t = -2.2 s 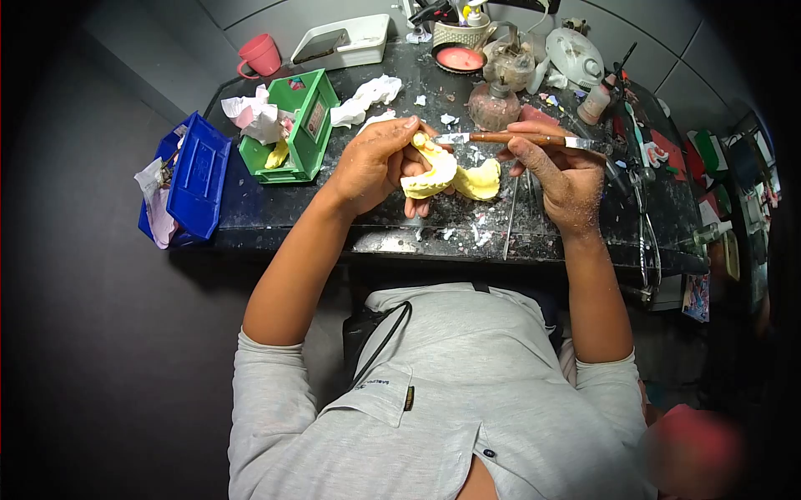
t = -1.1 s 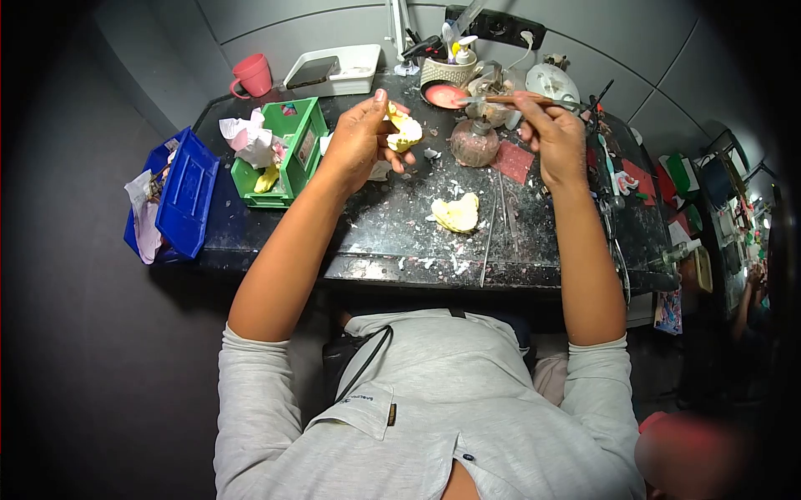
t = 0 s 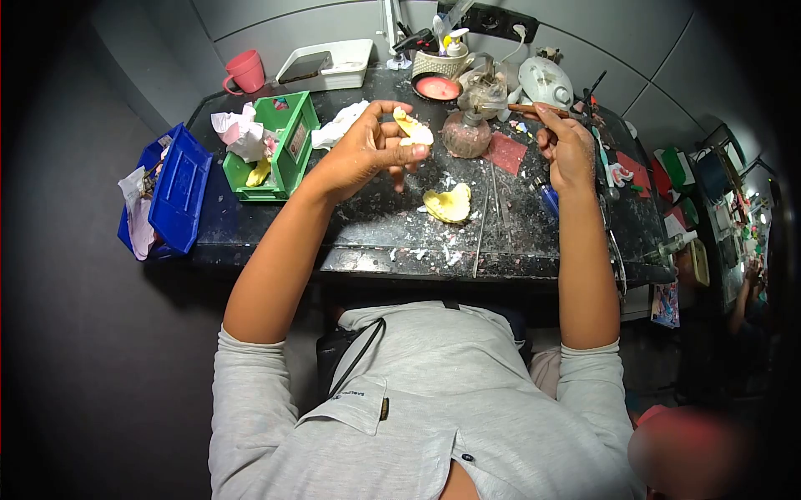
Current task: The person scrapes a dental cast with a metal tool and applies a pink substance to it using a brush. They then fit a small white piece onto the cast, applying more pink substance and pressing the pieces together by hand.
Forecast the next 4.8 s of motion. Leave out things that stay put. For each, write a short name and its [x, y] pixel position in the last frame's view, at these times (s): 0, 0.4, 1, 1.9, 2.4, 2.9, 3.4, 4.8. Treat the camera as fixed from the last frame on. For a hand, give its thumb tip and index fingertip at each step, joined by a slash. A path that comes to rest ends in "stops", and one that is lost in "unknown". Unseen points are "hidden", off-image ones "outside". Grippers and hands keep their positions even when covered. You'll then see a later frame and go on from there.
yellow horseshoe-shaped dental cast: [414, 129] [409, 143] stops
wooden-handled metal wax knife: [538, 110] [521, 112] [483, 126] [505, 88] [538, 109] [538, 114] [497, 117] [500, 101]
left hand: [422, 147]/[416, 112] [403, 107]/[415, 154] [403, 103]/[401, 161] [399, 102]/[417, 105] [398, 101]/[419, 106] [398, 99]/[421, 117] [399, 101]/[408, 151] [400, 105]/[420, 107]
right hand: [541, 106]/[537, 113] [530, 111]/[523, 114] [482, 125]/[478, 123] [506, 85]/[504, 88] [547, 104]/[537, 107] [542, 111]/[537, 117] [505, 115]/[500, 112] [501, 103]/[501, 98]

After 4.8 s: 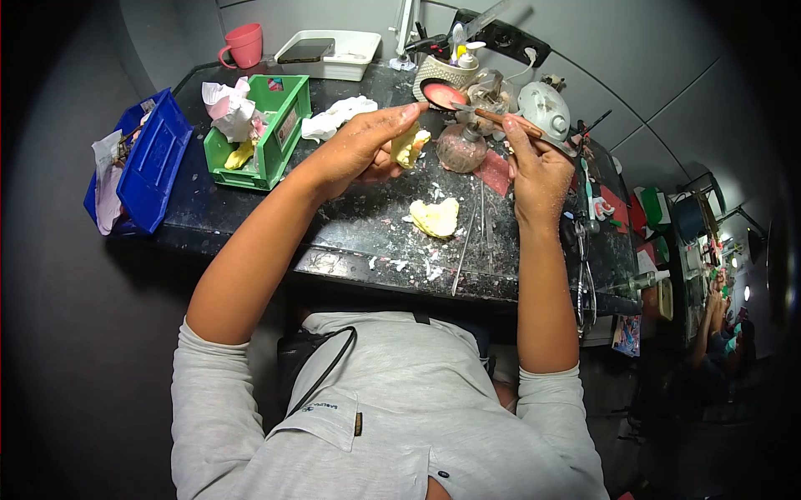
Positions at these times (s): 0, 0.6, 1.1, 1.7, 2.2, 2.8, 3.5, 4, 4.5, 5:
wooden-handled metal wax knife: [508, 122] [535, 141] [526, 138] [492, 150] [492, 148] [490, 149] [511, 129] [512, 124] [536, 142] [493, 145]
left hand: [411, 109]/[425, 113] [411, 107]/[424, 112] [410, 103]/[423, 112] [408, 104]/[424, 116] [406, 102]/[427, 124] [406, 103]/[428, 125] [406, 102]/[423, 122] [408, 103]/[421, 112] [407, 103]/[422, 114] [409, 104]/[424, 138]
right hand: [510, 125]/[509, 120] [545, 140]/[537, 141] [535, 139]/[527, 136] [493, 151]/[490, 144] [495, 151]/[491, 142] [492, 150]/[488, 141] [518, 132]/[515, 127] [514, 127]/[512, 124] [545, 140]/[538, 147] [495, 147]/[491, 139]

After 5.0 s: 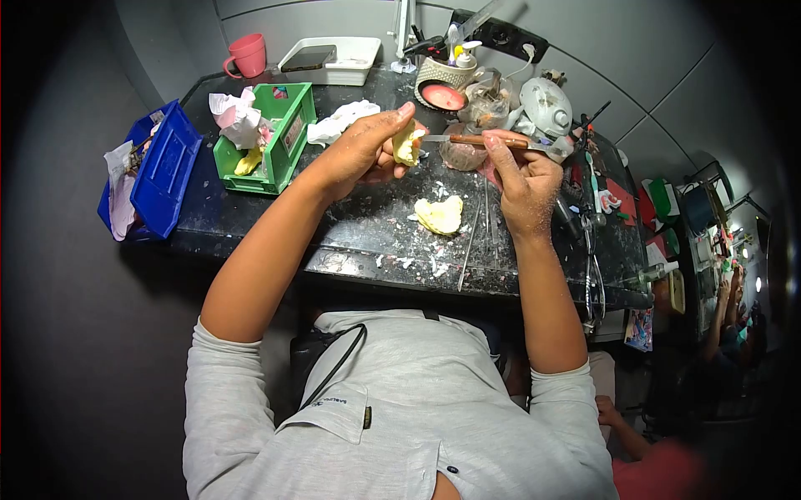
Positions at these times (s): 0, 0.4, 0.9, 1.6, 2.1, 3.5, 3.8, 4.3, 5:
wooden-handled metal wax knife: [491, 141] [489, 142] [487, 143] [506, 119] [538, 136] [484, 143] [486, 145] [490, 143] [540, 138]
right hand: [492, 143]/[489, 136] [489, 144]/[487, 136] [484, 147]/[481, 138] [504, 121]/[505, 113] [544, 134]/[538, 136] [482, 148]/[480, 138] [487, 148]/[482, 139] [491, 145]/[487, 137] [544, 133]/[540, 138]

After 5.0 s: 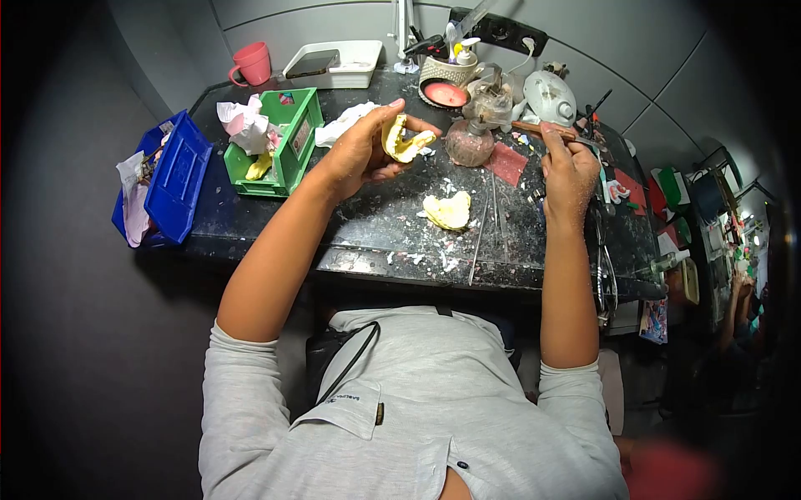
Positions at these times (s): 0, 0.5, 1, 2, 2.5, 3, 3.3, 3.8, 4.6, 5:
yellow horseshoe-shaped dental cast: [404, 142] [406, 141] [404, 139] [411, 153] [413, 149] [412, 149] [403, 142] [394, 141] [382, 131] [382, 130]
wooden-handled metal wax knife: [542, 130] [494, 144] [492, 148] [539, 131] stops
left hand: [400, 99]/[435, 135] [396, 100]/[428, 137] [395, 98]/[428, 135] [411, 108]/[431, 150] [403, 101]/[433, 150] [400, 97]/[433, 149] [387, 93]/[415, 152] [382, 112]/[403, 133] [370, 114]/[387, 122] [371, 108]/[389, 122]
right hand: [546, 124]/[543, 130] [494, 148]/[491, 136] [490, 151]/[488, 140] [541, 129]/[539, 128] stops

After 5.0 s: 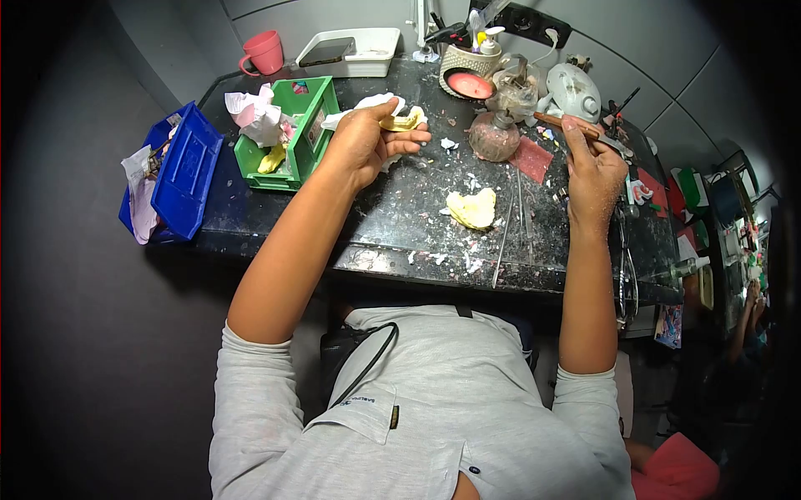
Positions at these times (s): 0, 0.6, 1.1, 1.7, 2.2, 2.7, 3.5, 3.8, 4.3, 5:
yellow horseshoe-shaped dental cast: [403, 121] [395, 112] [410, 96] [426, 93] [413, 97] [429, 110] [435, 136] stops
wooden-handled metal wax knife: [567, 125] [567, 125] [566, 117] [541, 113] [570, 129] [570, 133] [517, 140] [515, 141] [512, 146] [516, 149]
left hand: [391, 98]/[410, 113] [380, 98]/[403, 108] [391, 80]/[405, 78] [407, 79]/[413, 68] [389, 75]/[403, 77] [411, 92]/[418, 98] [429, 112]/[431, 131] [437, 117]/[425, 143] stops
right hand: [568, 125]/[567, 120] [567, 124]/[567, 120] [578, 117]/[568, 108] [545, 114]/[547, 107] [583, 130]/[577, 129] [582, 137]/[579, 131] [530, 144]/[529, 134] [530, 144]/[529, 134] [521, 149]/[520, 138] [524, 153]/[523, 140]

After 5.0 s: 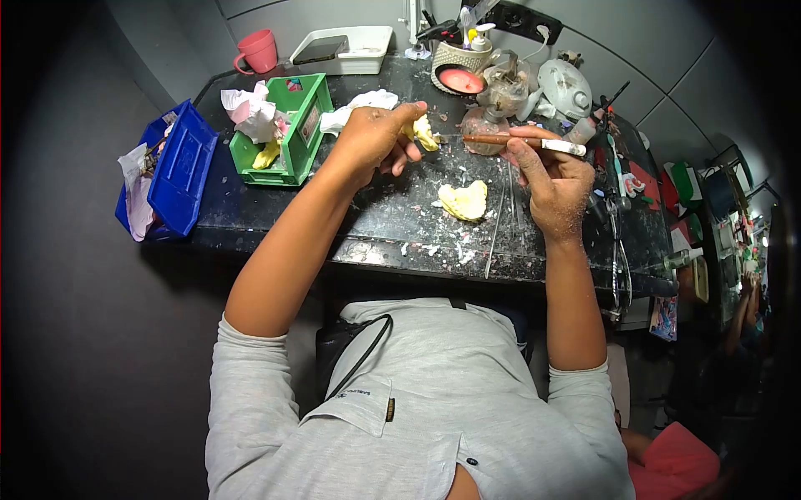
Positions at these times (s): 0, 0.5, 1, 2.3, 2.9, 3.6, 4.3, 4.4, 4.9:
yellow horseshoe-shaped dental cast: [424, 132] [411, 115] [400, 97] [426, 113] [427, 115] [439, 136] [438, 137] [436, 134] [421, 125]
wooden-handled metal wax knife: [506, 141] [534, 102] [548, 110] [562, 124] [563, 123] [517, 125] [518, 129] [531, 110] [529, 99]
left hand: [425, 107]/[417, 135] [409, 92]/[415, 120] [433, 102]/[410, 106] [399, 80]/[453, 107] [401, 81]/[454, 108] [420, 101]/[459, 138] [425, 100]/[457, 146] [424, 100]/[456, 146] [403, 94]/[440, 132]
right hand: [514, 145]/[513, 132] [548, 104]/[548, 100] [560, 113]/[556, 110] [576, 127]/[570, 125] [578, 124]/[572, 128] [532, 128]/[531, 119] [532, 132]/[529, 122] [549, 115]/[546, 108] [540, 100]/[540, 94]

